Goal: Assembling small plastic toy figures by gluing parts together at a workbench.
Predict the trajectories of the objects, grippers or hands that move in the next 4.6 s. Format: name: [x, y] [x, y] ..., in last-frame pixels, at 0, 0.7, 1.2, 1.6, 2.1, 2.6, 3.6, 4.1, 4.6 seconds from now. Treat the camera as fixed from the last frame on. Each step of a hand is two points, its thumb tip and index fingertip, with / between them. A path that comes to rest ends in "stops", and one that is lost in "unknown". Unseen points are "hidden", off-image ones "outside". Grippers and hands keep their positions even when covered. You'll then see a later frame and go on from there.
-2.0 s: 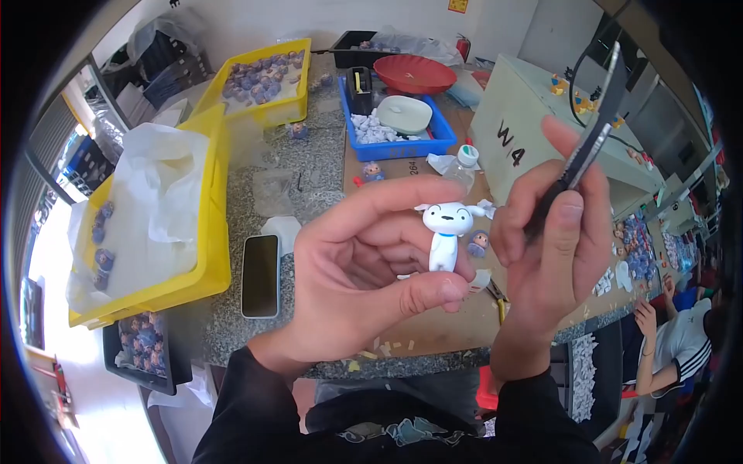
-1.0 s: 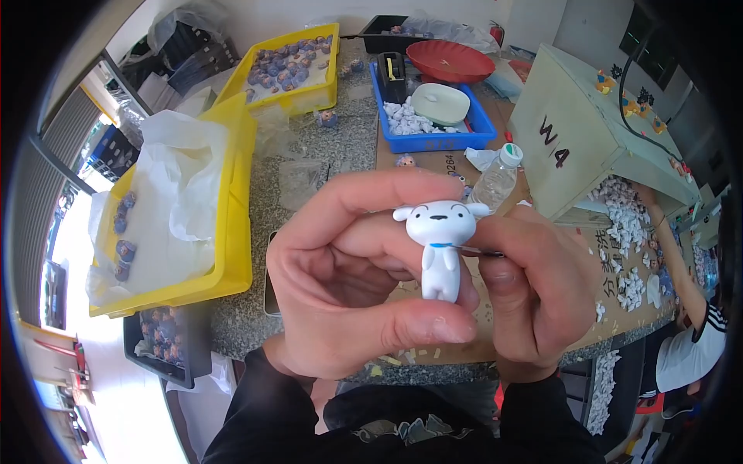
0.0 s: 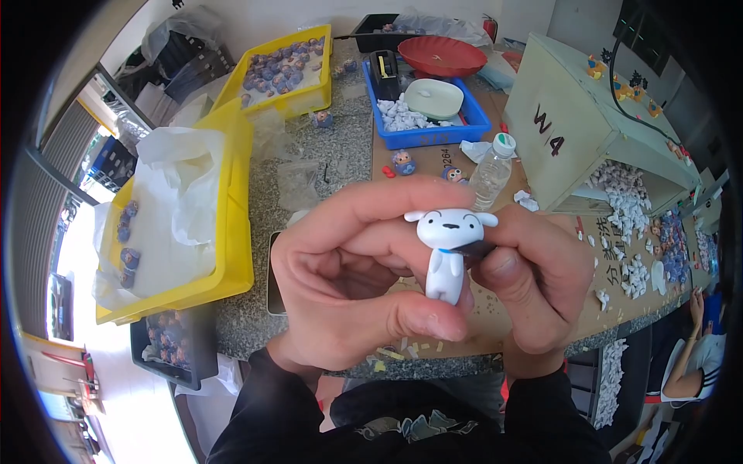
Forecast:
white dog figurine with blue collar: [448, 248] [444, 241] [454, 250] [460, 252] [471, 259] [455, 247] [437, 223] [448, 230] [446, 221]
black and silver craft knife: [476, 249] [480, 244] [473, 253] [476, 252] [478, 257] [503, 243] [508, 235] [499, 214] [574, 205]
left hand: [462, 332]/[425, 170] [493, 323]/[416, 170] [482, 330]/[434, 185] [487, 329]/[435, 188] [483, 330]/[448, 192] [500, 327]/[433, 163] [494, 283]/[407, 148] [502, 295]/[414, 156] [487, 273]/[418, 151]
right hand: [492, 260]/[465, 239] [484, 245]/[473, 224] [488, 267]/[475, 238] [486, 276]/[483, 242] [509, 279]/[481, 257] [522, 259]/[503, 233] [509, 236]/[514, 232] [506, 219]/[506, 214] [545, 240]/[532, 211]

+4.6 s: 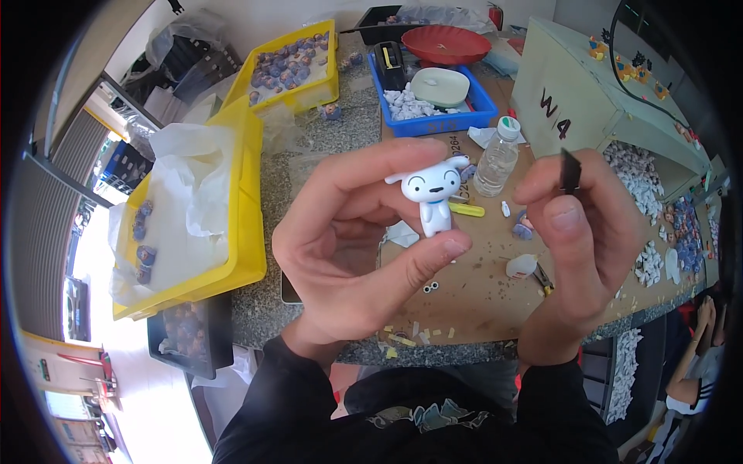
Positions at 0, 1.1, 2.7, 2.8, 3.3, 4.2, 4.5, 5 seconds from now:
white dog figurine with blue collar: [433, 197] [537, 366] hidden hidden hidden [575, 365] [513, 430] [487, 428]
black and silver craft knife: [570, 180] hidden [480, 265] stops
left hand: [477, 247]/[404, 134] [521, 378]/[549, 317] [469, 403]/[485, 387] [470, 403]/[486, 387] [467, 412]/[484, 393] [551, 379]/[564, 339] [503, 430]/[519, 410] [476, 446]/[494, 403]
right hand: [534, 212]/[522, 186] [534, 383]/[550, 360] [564, 139]/[560, 131] [566, 142]/[561, 134] [562, 142]/[554, 131] [562, 378]/[587, 356] [516, 447]/[538, 429] [497, 443]/[515, 420]

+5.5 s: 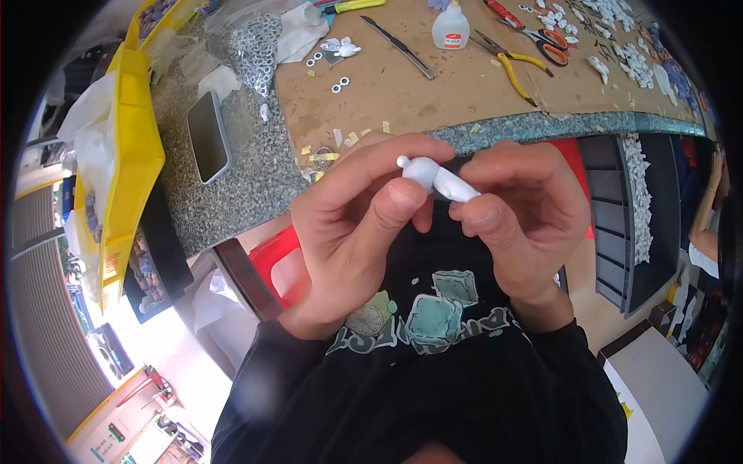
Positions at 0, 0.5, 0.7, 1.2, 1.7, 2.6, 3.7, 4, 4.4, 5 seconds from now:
white dog figurine with blue collar: [433, 179] [442, 198] [445, 192] [431, 185] [440, 181] [403, 184] [423, 126] [427, 128] [406, 118] [413, 129]
yellow-handled pliers: [509, 60] [509, 60] [509, 60] [509, 60] [509, 60] [500, 62] [493, 148] [494, 145] [495, 150] [493, 160]
left hand: [416, 189]/[438, 146] [471, 241]/[432, 145] [454, 228]/[431, 146] [427, 203]/[413, 142] [437, 192]/[433, 153] [391, 140]/[401, 175] [418, 90]/[421, 121] [423, 94]/[422, 125] [433, 100]/[422, 126] [450, 117]/[430, 133]
right hand: [476, 206]/[477, 169] [496, 173]/[491, 198] [502, 173]/[498, 196] [487, 188]/[481, 173] [466, 187]/[467, 169] [501, 94]/[516, 53] [500, 168]/[488, 144] [499, 164]/[487, 133] [502, 170]/[489, 137] [497, 179]/[482, 155]

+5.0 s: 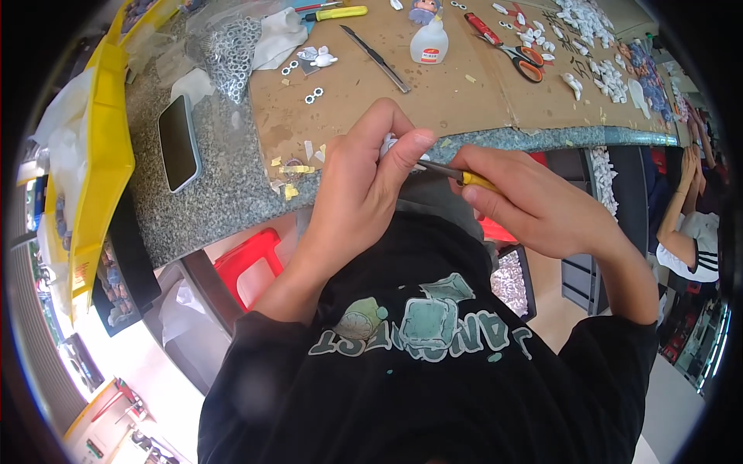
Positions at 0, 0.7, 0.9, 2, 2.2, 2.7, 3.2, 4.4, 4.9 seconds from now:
white dog figurine with blue collar: [389, 145] [436, 236] [434, 246] [379, 279] [395, 282] [415, 286] [422, 295] [414, 342] [351, 335]
yellow-handled pliers: [467, 177] [501, 245] [498, 253] [463, 279] [453, 289] [453, 295] [469, 302] [464, 336] [514, 330]
left hand: [427, 135]/[406, 149] [402, 236]/[400, 223] [388, 257]/[396, 232] [368, 284]/[349, 271] [378, 286]/[356, 274] [387, 290]/[365, 280] [382, 296]/[378, 282] [389, 341]/[369, 329] [339, 323]/[326, 314]
right hand: [469, 196]/[455, 172] [514, 255]/[514, 240] [515, 264]/[511, 252] [470, 291]/[465, 276] [463, 305]/[453, 287] [473, 308]/[468, 287] [484, 310]/[486, 300] [491, 334]/[484, 326] [512, 326]/[517, 320]

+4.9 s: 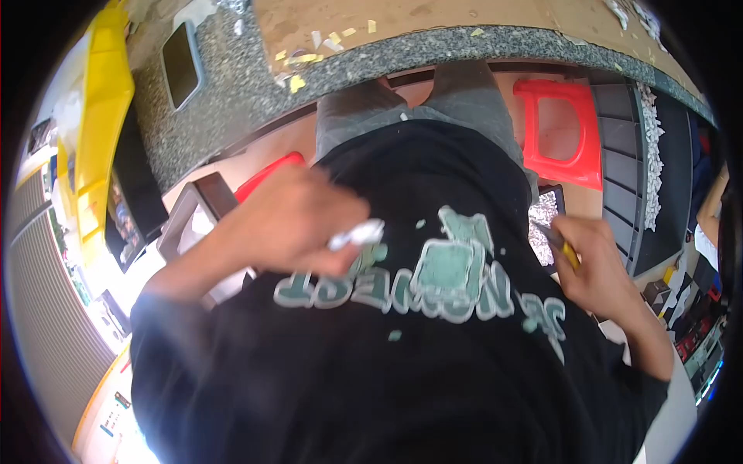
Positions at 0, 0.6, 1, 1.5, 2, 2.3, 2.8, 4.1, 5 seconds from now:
white dog figurine with blue collar: [358, 235] [419, 179] [438, 189] [437, 272] [368, 169] [361, 116] outside outside outside
white figurine body piece: hidden hidden hidden hidden [539, 194] [609, 115] hidden hidden hidden
yellow-handled pliers: [562, 246] [489, 184] [503, 203] [505, 269] [556, 220] [606, 164] hidden outside outside
left hand: [344, 219]/[328, 207] [389, 181]/[362, 163] [404, 186]/[373, 168] [393, 256]/[365, 236] [398, 185]/[346, 164] [411, 119]/[357, 99] outside outside outside
right hand: [554, 251]/[561, 243] [501, 207]/[498, 180] [518, 228]/[533, 213] [529, 255]/[525, 249] [540, 216]/[553, 219] [566, 156]/[597, 170] unknown

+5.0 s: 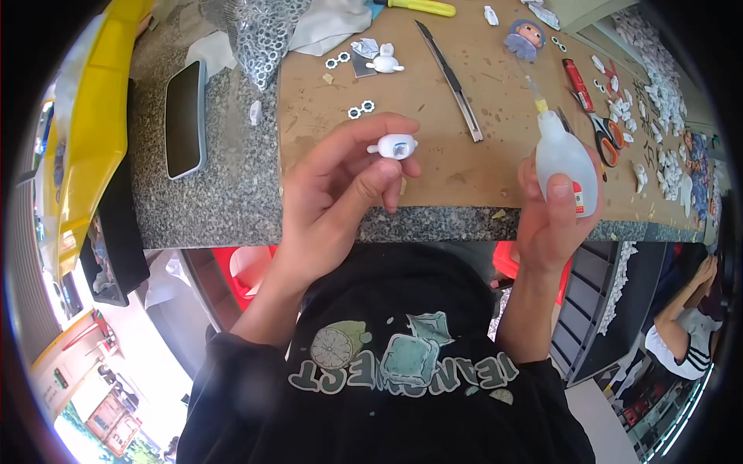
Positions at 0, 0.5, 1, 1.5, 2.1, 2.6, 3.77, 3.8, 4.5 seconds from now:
translucent glue bottle with red label: [564, 168] [528, 177] [514, 177] [517, 179] [521, 181] [523, 182] stops
right hand: [554, 169]/[559, 134] [519, 177]/[516, 150] [496, 186]/[503, 152] [499, 189]/[507, 154] [503, 189]/[510, 155] [504, 191]/[507, 156] [501, 197]/[509, 160] stops

